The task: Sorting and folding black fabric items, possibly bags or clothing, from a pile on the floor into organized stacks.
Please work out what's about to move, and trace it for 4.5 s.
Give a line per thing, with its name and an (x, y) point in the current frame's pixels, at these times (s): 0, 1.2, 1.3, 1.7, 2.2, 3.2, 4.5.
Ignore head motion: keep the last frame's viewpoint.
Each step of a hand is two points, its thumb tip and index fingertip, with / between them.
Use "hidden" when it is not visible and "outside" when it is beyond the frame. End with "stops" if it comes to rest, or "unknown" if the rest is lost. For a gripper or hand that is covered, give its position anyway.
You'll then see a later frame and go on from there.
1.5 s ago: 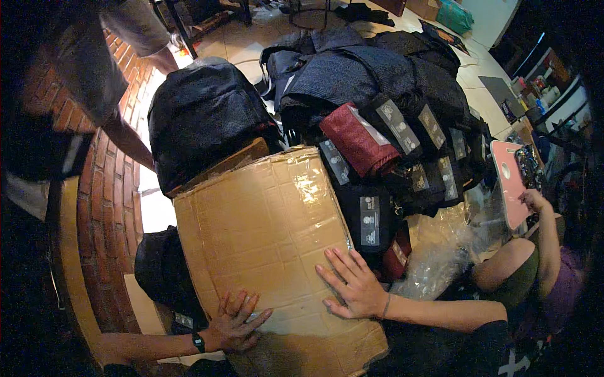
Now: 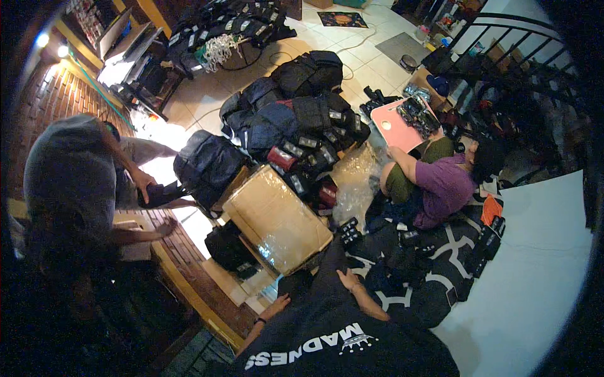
left hand: (279, 297)/(283, 295) (342, 356)/(342, 348) (340, 354)/(339, 344) (312, 352)/(306, 344) (301, 348)/(301, 339) (307, 343)/(306, 332) (303, 317)/(299, 303)
right hand: (337, 270)/(349, 266) (370, 261)/(367, 261) (374, 260)/(369, 261) (373, 263)/(362, 263) (372, 284)/(365, 276) (365, 268)/(359, 267) (363, 239)/(369, 236)

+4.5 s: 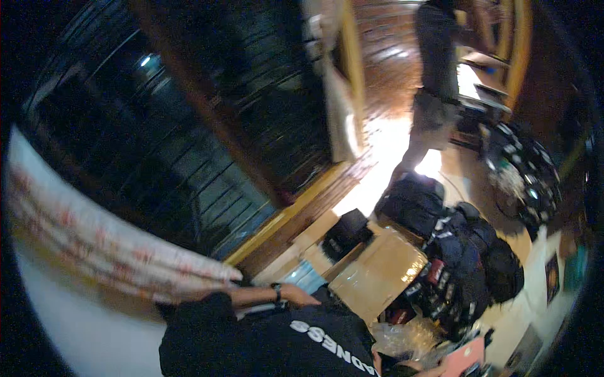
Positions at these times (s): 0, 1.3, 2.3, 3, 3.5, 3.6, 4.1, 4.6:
left hand: (306, 307)/(318, 303) (284, 306)/(293, 305) (280, 311)/(285, 308) (301, 306)/(311, 304) (297, 299)/(303, 298) (295, 298)/(298, 300) (281, 296)/(278, 300) (289, 293)/(284, 296)
right hand: (367, 350)/(369, 354) (358, 358)/(359, 369) (364, 349)/(367, 361) (372, 349)/(367, 364) (368, 345)/(363, 353) (367, 346)/(363, 353) (371, 352)/(366, 358) (368, 360)/(363, 364)

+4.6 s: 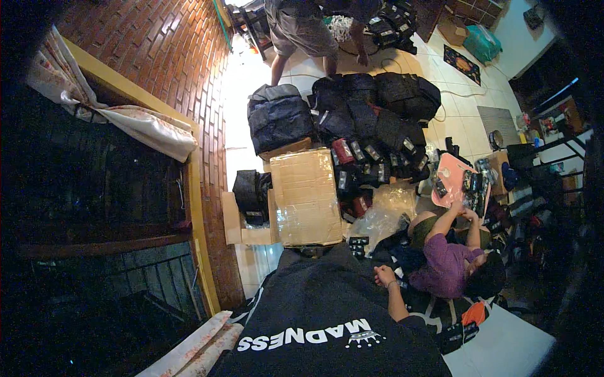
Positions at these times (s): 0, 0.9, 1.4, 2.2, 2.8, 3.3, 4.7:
left hand: (261, 284)/(263, 289) (256, 268)/(254, 272) (222, 234)/(220, 235) (266, 239)/(264, 237) (321, 251)/(318, 249) (318, 229)/(315, 230) (275, 236)/(273, 235)
right hand: (375, 267)/(376, 273) (369, 280)/(369, 286) (324, 292)/(325, 294) (326, 297)/(328, 299) (351, 271)/(353, 273) (339, 266)/(339, 268) (321, 287)/(322, 288)

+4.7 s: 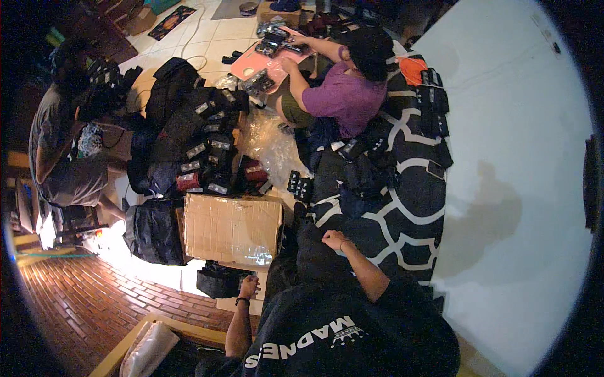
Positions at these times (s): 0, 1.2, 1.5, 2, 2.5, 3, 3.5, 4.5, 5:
left hand: (256, 275)/(256, 276) (258, 277)/(257, 277) (248, 265)/(248, 265) (269, 284)/(270, 285) (275, 287)/(276, 287) (265, 281)/(267, 281) (268, 293)/(272, 292) (243, 304)/(239, 302) (265, 318)/(270, 317)
right hand: (321, 240)/(324, 238) (347, 254)/(345, 251) (345, 241)/(342, 237) (349, 222)/(348, 220) (318, 216)/(319, 216) (326, 220)/(327, 216) (319, 218)/(321, 216) (268, 208)/(274, 207) (293, 251)/(295, 245)

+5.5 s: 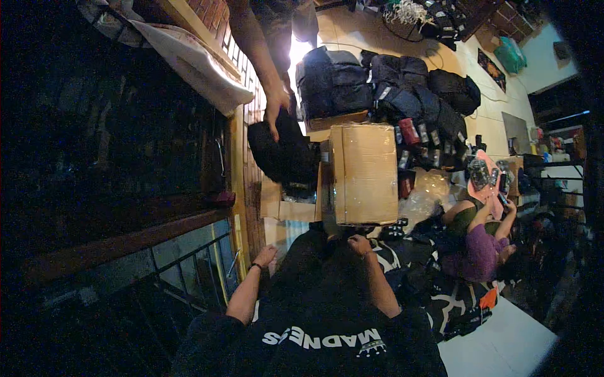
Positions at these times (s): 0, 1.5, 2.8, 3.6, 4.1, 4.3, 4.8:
left hand: (276, 248)/(276, 251) (284, 248)/(283, 249) (284, 245)/(283, 246) (287, 242)/(286, 243) (288, 239)/(286, 241) (289, 240)/(287, 242) (300, 259)/(296, 253)
right hand: (348, 239)/(349, 238) (351, 247)/(352, 246) (351, 248)/(352, 247) (346, 263)/(356, 258) stops

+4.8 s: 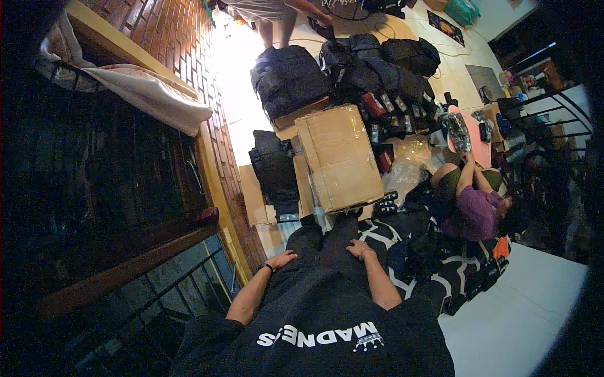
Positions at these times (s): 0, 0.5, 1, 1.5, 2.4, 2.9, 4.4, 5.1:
left hand: (297, 255)/(292, 251) (288, 241)/(286, 242) (286, 238)/(285, 238) (282, 238)/(281, 239) (280, 235)/(279, 236) (281, 235)/(279, 235) (280, 236)/(279, 237) (295, 219)/(294, 220)
right hand: (346, 247)/(351, 240) (347, 247)/(351, 240) (348, 246)/(352, 240) (348, 246)/(352, 239) (347, 244)/(352, 237) (348, 244)/(352, 238) (350, 246)/(355, 240) (370, 244)/(374, 242)

